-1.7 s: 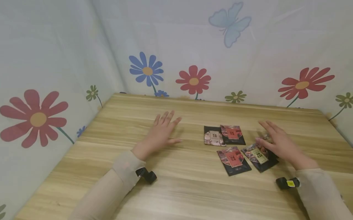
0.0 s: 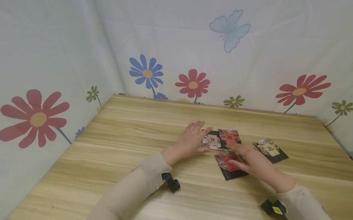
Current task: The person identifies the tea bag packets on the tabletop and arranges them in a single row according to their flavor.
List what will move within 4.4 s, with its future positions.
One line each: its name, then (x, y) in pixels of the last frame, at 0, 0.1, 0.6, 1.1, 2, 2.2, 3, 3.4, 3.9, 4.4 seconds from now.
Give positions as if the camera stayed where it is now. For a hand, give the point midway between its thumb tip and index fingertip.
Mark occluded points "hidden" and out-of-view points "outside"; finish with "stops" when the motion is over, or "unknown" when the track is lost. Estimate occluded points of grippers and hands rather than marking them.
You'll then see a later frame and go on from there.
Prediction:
pale pink and black tea packet: (212, 140) (212, 140) (212, 140) (212, 141) (208, 142) (207, 143) (195, 145) (191, 145) (183, 148) (178, 150)
left hand: (207, 138) (208, 138) (211, 139) (210, 142) (205, 144) (204, 144) (193, 146) (188, 147) (181, 150) (176, 152)
right hand: (223, 152) (222, 154) (218, 159) (218, 162) (218, 163) (218, 163) (215, 161) (215, 160) (214, 158) (213, 158)

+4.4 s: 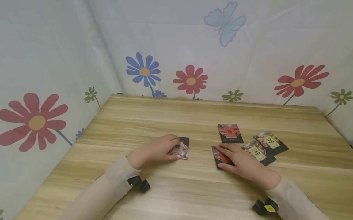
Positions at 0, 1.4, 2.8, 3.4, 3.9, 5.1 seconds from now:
pale pink and black tea packet: (179, 147) (168, 152) stops
red and black tea packet: (226, 158) hidden (220, 157) (214, 155) (207, 154) (192, 154)
left hand: (177, 150) (169, 154) stops

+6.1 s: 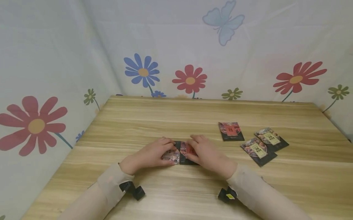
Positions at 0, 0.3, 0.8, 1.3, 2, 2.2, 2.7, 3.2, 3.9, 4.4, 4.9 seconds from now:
red and black tea packet: (231, 131) (231, 131) (231, 131) (230, 131) (230, 131) (230, 132) (229, 134) (228, 136) (225, 139) (223, 141) (221, 145)
right hand: (183, 147) (188, 143) (209, 134) (221, 130) (220, 132) (220, 133) (219, 135) (218, 136) (215, 140) (212, 144) (210, 147)

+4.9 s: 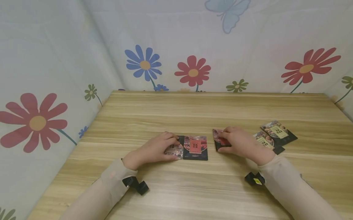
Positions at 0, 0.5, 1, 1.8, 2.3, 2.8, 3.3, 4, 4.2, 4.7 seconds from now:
red and black tea packet: (226, 140) (223, 143) (220, 146) stops
right hand: (214, 142) (212, 144) (209, 148) (208, 149) (220, 143) (231, 141) (243, 144) (251, 145) stops

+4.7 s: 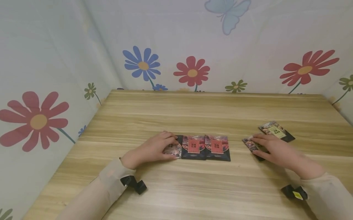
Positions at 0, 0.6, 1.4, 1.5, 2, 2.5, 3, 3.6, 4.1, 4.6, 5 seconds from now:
yellow and black tea packet: (259, 147) (257, 148) (253, 148) (252, 148) (248, 148) (246, 148) (244, 148) stops
right hand: (246, 144) (244, 144) (240, 144) (240, 144) (237, 145) (234, 144) (233, 144) (231, 145) (229, 145) (235, 142) (240, 135)

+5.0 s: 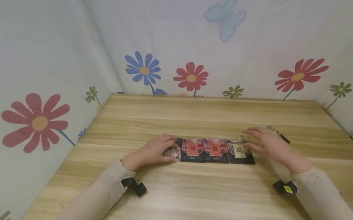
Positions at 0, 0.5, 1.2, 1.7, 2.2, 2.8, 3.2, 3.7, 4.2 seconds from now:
yellow and black tea packet: (273, 135) (273, 135) (272, 137) (272, 138) (271, 140) (269, 140) (266, 142) (264, 144) (263, 146)
right hand: (238, 138) (247, 134) (258, 134) (258, 135) (257, 137) (254, 138) (252, 139) (250, 142) (249, 142)

